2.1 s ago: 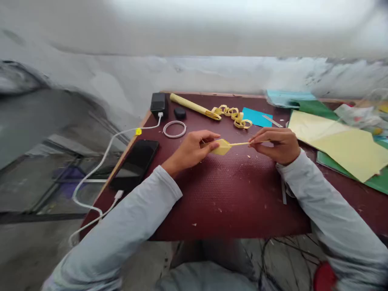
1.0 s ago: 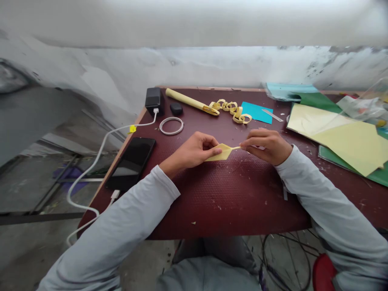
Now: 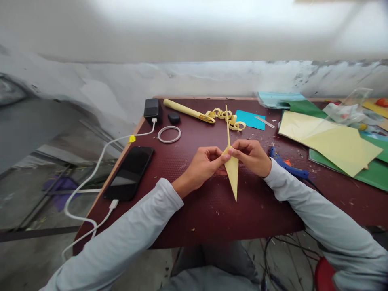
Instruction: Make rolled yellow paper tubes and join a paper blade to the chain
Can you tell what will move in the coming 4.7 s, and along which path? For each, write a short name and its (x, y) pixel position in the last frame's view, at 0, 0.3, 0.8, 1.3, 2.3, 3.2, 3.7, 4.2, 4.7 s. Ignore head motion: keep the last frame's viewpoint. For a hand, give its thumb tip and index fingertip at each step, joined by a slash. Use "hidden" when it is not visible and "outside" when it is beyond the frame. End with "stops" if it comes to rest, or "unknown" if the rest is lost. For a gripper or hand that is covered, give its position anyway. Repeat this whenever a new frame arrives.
yellow paper blade with thin stem: (232, 166) (233, 167) (233, 169) (228, 167) (227, 161) (229, 170) (226, 169) (226, 162) (227, 155)
left hand: (235, 158)/(226, 162) (235, 159)/(228, 164) (235, 161)/(230, 163) (230, 152)/(226, 157) (227, 149)/(223, 154) (234, 164)/(232, 165) (232, 160)/(229, 164) (228, 151)/(226, 154) (228, 153)/(224, 156)
right hand: (228, 151)/(230, 156) (228, 152)/(231, 156) (227, 156)/(228, 157) (227, 155)/(229, 157) (224, 166)/(226, 167) (239, 138)/(234, 132) (272, 115)/(268, 125) (286, 108)/(279, 109) (226, 160)/(228, 161)

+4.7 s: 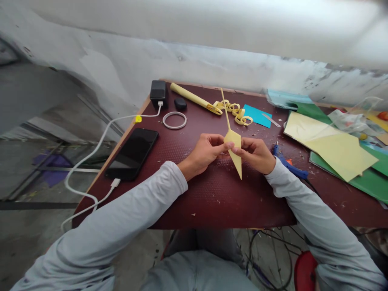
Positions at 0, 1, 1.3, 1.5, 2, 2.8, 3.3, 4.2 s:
yellow paper blade with thin stem: (235, 148) (236, 162) (236, 161) (236, 158) (236, 154) (238, 149) (241, 148) (242, 147)
left hand: (237, 145)/(230, 148) (241, 147)/(235, 151) (241, 149)/(235, 151) (241, 150)/(236, 151) (245, 155)/(236, 155) (243, 153)/(235, 158) (245, 157)/(237, 160) (244, 158)/(234, 160)
right hand: (233, 152)/(234, 154) (236, 144)/(238, 148) (236, 146)/(238, 148) (238, 145)/(238, 146) (237, 144)/(237, 146) (237, 148)/(233, 148) (236, 148)/(237, 149) (237, 151)/(237, 150)

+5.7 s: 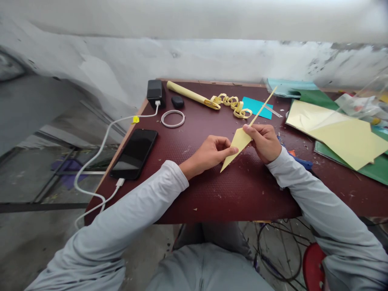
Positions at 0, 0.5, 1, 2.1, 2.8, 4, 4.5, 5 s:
yellow paper blade with thin stem: (239, 141) (235, 144) (237, 147) (239, 151) (234, 146) (231, 147) (232, 144) (230, 140)
left hand: (244, 150)/(232, 155) (241, 145)/(235, 148) (241, 147)/(230, 150) (238, 141)/(231, 143) (236, 139)/(231, 141) (232, 133)/(230, 139) (235, 139)/(229, 145) (236, 142)/(233, 141)
right hand: (244, 126)/(240, 138) (239, 134)/(234, 142) (238, 139)/(237, 143) (233, 149)/(235, 150) (231, 153)/(230, 155) (229, 155)/(232, 158) (230, 153)/(230, 155) (230, 155)/(237, 153)

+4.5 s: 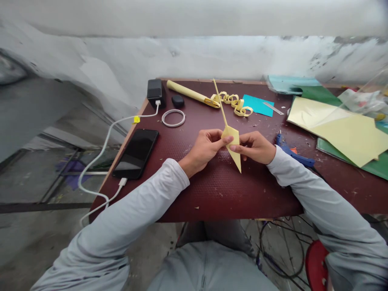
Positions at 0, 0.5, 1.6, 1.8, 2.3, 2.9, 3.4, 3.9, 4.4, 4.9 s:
yellow paper blade with thin stem: (233, 142) (231, 138) (235, 144) (237, 145) (240, 148) (244, 148) (245, 147) (245, 147) (258, 128) (278, 113)
left hand: (236, 137)/(230, 143) (237, 141)/(234, 140) (235, 135)/(233, 138) (233, 133)/(229, 137) (234, 135)/(231, 136) (236, 139)/(232, 129) (229, 129)/(227, 133) (223, 123)/(221, 131) (221, 125)/(219, 132) (226, 128)/(221, 130)
right hand: (231, 152)/(231, 153) (231, 153)/(238, 151) (233, 148)/(233, 150) (233, 148)/(232, 149) (233, 146)/(241, 149) (235, 144)/(244, 148) (236, 142)/(242, 145) (235, 142)/(244, 146) (258, 117)/(256, 123) (286, 97)/(280, 105)

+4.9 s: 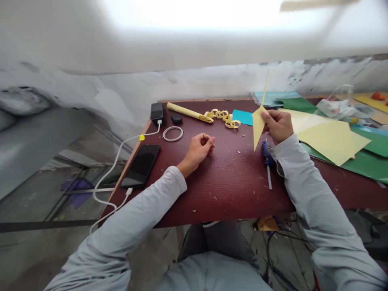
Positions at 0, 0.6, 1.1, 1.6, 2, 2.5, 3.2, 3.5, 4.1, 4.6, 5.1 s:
yellow paper blade with thin stem: (258, 124) (261, 127) (260, 133) (256, 129) (253, 134) (251, 136) (252, 132) (257, 114) (259, 107) (276, 97) (237, 110)
yellow paper chain: (224, 117) (221, 116) (223, 116) (219, 117) (217, 117) (219, 117) (218, 116) (217, 117) (217, 118) (218, 119) (216, 117)
left hand: (216, 139)/(213, 141) (231, 123)/(236, 117) (233, 127)/(237, 127) (222, 136)/(222, 135) (219, 130)/(219, 126) (228, 141)/(229, 140) (231, 137)/(230, 134) (230, 130)/(226, 122) (236, 137)/(232, 131) (227, 133)/(226, 132) (236, 134)/(234, 133)
right hand: (262, 111)/(259, 117) (261, 115)/(260, 119) (257, 122)/(262, 122) (255, 128)/(248, 125) (252, 134)/(246, 133) (247, 137)/(241, 137) (246, 129)/(242, 125) (232, 136)/(233, 136) (234, 131)/(236, 133) (248, 120)/(251, 122) (230, 142)/(233, 144)

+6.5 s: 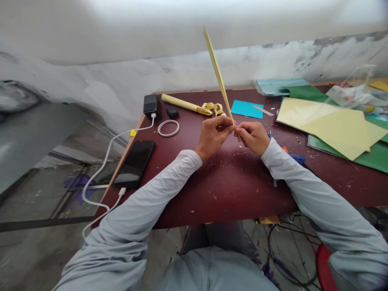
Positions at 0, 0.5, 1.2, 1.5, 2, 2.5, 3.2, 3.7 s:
yellow paper blade with thin stem: (221, 86) (231, 89) (257, 100) (236, 96) (224, 91) (235, 94) (242, 95) (240, 92)
left hand: (237, 127)/(235, 127) (237, 127)/(234, 130) (234, 127)/(233, 131) (228, 127)/(227, 131) (227, 126)/(225, 129) (228, 127)/(227, 131) (230, 126)/(228, 133) (232, 126)/(229, 133)
right hand: (235, 129)/(236, 137) (235, 130)/(237, 138) (233, 133)/(236, 138) (231, 134)/(232, 137) (233, 137)/(233, 135) (235, 138)/(234, 136) (231, 133)/(235, 136) (232, 130)/(237, 132)

